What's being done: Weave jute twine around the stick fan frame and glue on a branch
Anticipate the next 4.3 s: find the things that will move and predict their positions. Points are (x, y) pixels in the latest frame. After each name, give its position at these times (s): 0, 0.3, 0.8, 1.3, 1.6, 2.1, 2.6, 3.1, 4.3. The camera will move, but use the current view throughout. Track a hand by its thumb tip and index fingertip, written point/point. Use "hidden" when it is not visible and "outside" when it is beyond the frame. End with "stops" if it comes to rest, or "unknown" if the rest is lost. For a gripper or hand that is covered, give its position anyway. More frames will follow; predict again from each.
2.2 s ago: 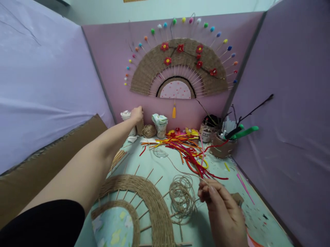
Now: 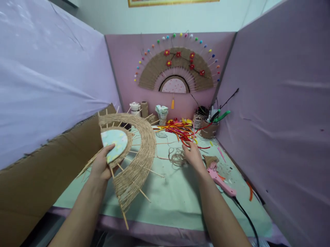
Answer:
woven stick fan frame: (131, 148) (146, 131) (150, 132) (144, 128) (149, 128) (151, 129) (151, 129) (146, 125) (144, 123)
loose coil of jute twine: (178, 157) (175, 158) (161, 156) (163, 159) (165, 160) (161, 160) (159, 163) (163, 159) (171, 160)
left hand: (116, 145)/(118, 140) (132, 127)/(138, 125) (133, 130)/(139, 128) (128, 129)/(133, 125) (132, 130)/(137, 126) (136, 132)/(139, 128) (138, 132)/(139, 129) (136, 131)/(136, 127) (136, 131)/(135, 127)
right hand: (184, 144)/(184, 141) (184, 148)/(182, 150) (159, 151)/(158, 143) unknown

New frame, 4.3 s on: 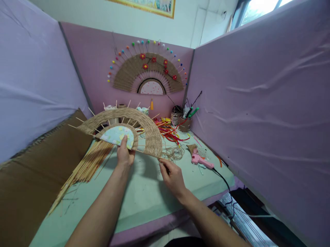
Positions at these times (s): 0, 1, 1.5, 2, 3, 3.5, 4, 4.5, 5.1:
woven stick fan frame: (126, 128) (139, 132) (143, 135) (146, 139) (148, 142) (146, 145) (147, 148) (136, 143) (135, 153)
loose coil of jute twine: (173, 154) (176, 153) (175, 158) (177, 166) (179, 165) (182, 166) (181, 167) (177, 167) (177, 164)
left hand: (127, 136)/(124, 133) (133, 137)/(135, 133) (136, 138)/(138, 133) (136, 139)/(138, 134) (136, 141)/(139, 136) (133, 142)/(135, 136) (133, 144)/(137, 138) (121, 141)/(126, 137) (121, 151)/(124, 146)
right hand: (162, 165)/(157, 161) (166, 162)/(170, 169) (174, 161)/(174, 163) (178, 157)/(179, 159) (180, 155)/(180, 156) (185, 153)/(183, 153) (171, 148)/(169, 150) (162, 137)/(162, 138) (170, 136)/(170, 139)

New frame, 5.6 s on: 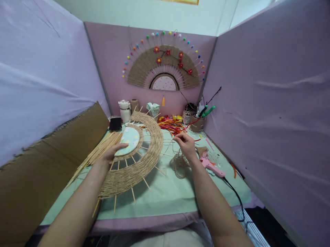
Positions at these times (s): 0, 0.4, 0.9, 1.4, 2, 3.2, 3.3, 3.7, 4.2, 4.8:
right hand: (174, 137)/(175, 140) (174, 138)/(174, 140) (170, 139)/(171, 142) (172, 138)/(172, 142) (184, 130)/(182, 135) (189, 129)/(190, 133) (190, 129)/(190, 133) (190, 130)/(191, 133) (186, 130)/(187, 134) (187, 130)/(187, 134)

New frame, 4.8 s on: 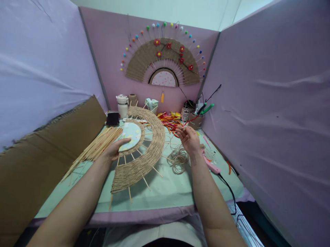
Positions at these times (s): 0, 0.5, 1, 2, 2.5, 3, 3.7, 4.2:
woven stick fan frame: (144, 143) (146, 145) (146, 145) (149, 158) (150, 157) (144, 157) (150, 171) (151, 174)
loose coil of jute twine: (178, 160) (177, 160) (178, 161) (180, 157) (180, 160) (178, 146) (183, 151) (183, 150)
left hand: (131, 141)/(135, 135) (132, 143)/(136, 137) (131, 141)/(135, 138) (138, 149)/(140, 147) (137, 149)/(142, 142) (128, 149)/(135, 140) (133, 163)/(141, 155) (131, 166)/(142, 155)
right hand: (186, 126)/(186, 130) (177, 131)/(177, 134) (172, 133)/(173, 137) (188, 127)/(190, 127) (175, 130)/(175, 130) (163, 119)/(166, 122) (174, 120)/(173, 117) (173, 121)/(174, 119)

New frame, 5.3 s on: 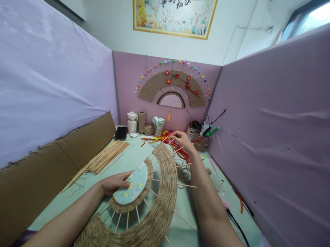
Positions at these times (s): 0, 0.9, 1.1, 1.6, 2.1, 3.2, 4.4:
woven stick fan frame: (150, 197) (151, 199) (150, 198) (149, 189) (150, 189) (148, 182) (144, 174)
left hand: (128, 185)/(143, 172) (129, 188)/(143, 175) (129, 187)/(143, 173) (133, 180)/(142, 167) (134, 179)/(142, 167) (135, 172)/(139, 162) (130, 164)/(131, 154)
right hand: (170, 137)/(171, 138) (164, 142)/(164, 144) (163, 145)/(164, 147) (168, 140)/(169, 143) (171, 134)/(170, 136) (169, 140)/(169, 143) (174, 130)/(169, 136)

